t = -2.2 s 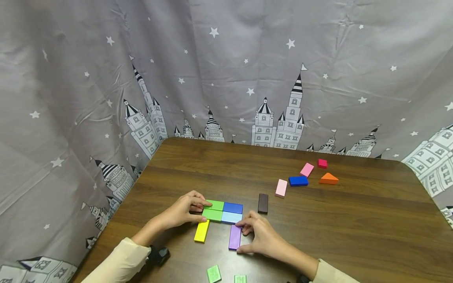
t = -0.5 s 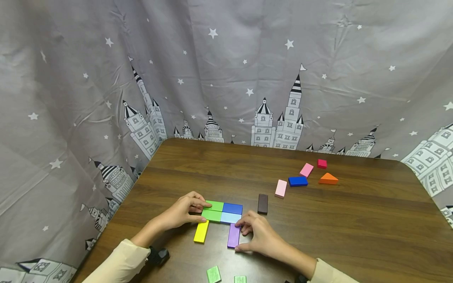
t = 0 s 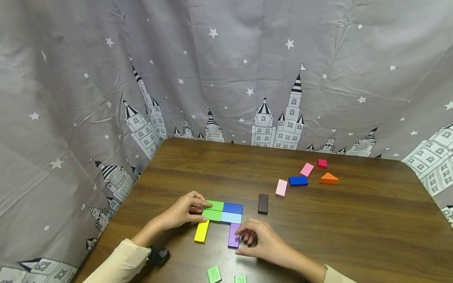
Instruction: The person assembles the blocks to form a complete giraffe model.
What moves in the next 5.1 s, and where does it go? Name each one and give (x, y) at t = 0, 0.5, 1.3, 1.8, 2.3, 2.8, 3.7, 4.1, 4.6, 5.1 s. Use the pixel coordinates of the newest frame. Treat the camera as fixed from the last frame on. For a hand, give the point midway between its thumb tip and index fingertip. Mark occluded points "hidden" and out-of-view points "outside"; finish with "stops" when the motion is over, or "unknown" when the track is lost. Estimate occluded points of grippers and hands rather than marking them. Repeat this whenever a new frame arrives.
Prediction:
light green square block: (241, 279) (241, 279) (240, 279) (239, 279) (237, 268) (233, 257) stops
right hand: (227, 243) (231, 269) (233, 280) (233, 279) (230, 269) (227, 259) stops

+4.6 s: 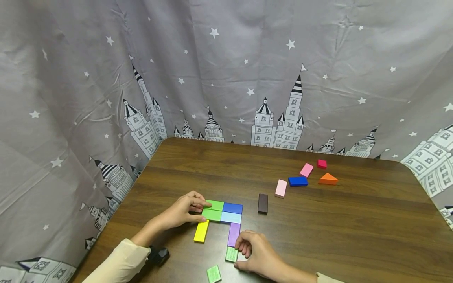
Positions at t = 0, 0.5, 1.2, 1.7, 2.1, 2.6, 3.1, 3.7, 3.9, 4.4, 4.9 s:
right hand: (228, 258) (227, 257) (226, 256) (227, 246) (228, 227) stops

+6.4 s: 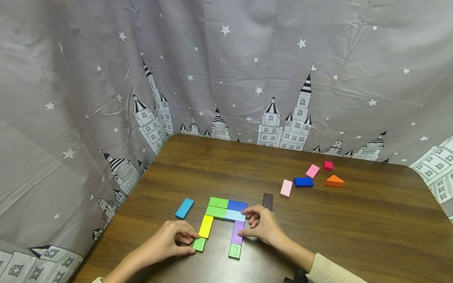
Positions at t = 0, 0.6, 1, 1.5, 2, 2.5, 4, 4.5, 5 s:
turquoise rectangular block: (185, 208) (185, 208) (185, 208) (185, 208) (185, 208) (184, 207) (196, 204) stops
left hand: (190, 244) (191, 244) (191, 244) (189, 233) (179, 203) (180, 206) (190, 204) stops

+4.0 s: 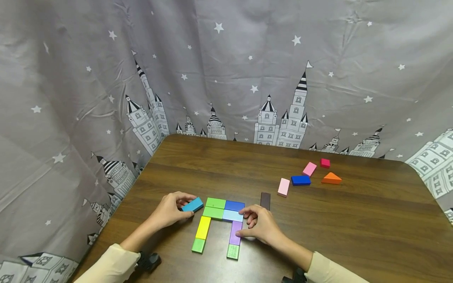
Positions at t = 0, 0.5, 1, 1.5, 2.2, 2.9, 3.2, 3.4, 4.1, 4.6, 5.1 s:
right hand: (229, 224) (229, 224) (229, 224) (229, 224) (229, 224) (229, 223) (229, 223) (231, 222) (257, 197) (258, 200) (258, 202)

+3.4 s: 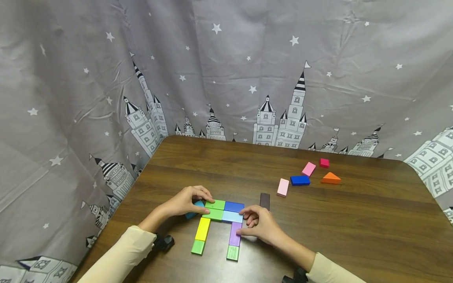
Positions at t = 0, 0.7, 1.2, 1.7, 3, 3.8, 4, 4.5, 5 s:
dark brown rectangular block: (265, 201) (265, 201) (264, 203) (264, 202) (258, 206) (251, 207) stops
right hand: (230, 223) (256, 197) (257, 200) (257, 203) (248, 207) (242, 208) (242, 208) (242, 208) (252, 194)

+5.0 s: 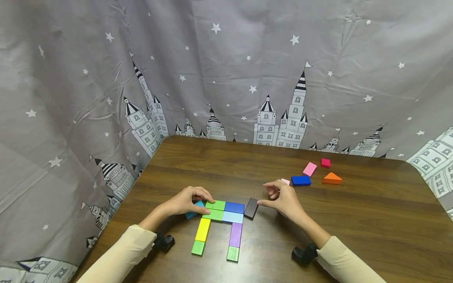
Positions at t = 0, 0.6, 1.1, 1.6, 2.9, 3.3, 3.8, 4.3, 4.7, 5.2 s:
light pink rectangular block: (285, 182) (283, 187) (283, 187) (283, 188) (272, 189) (266, 188) (260, 188) (260, 189) stops
right hand: (253, 195) (271, 185) (275, 187) (275, 189) (265, 190) (258, 189) (253, 189) stops

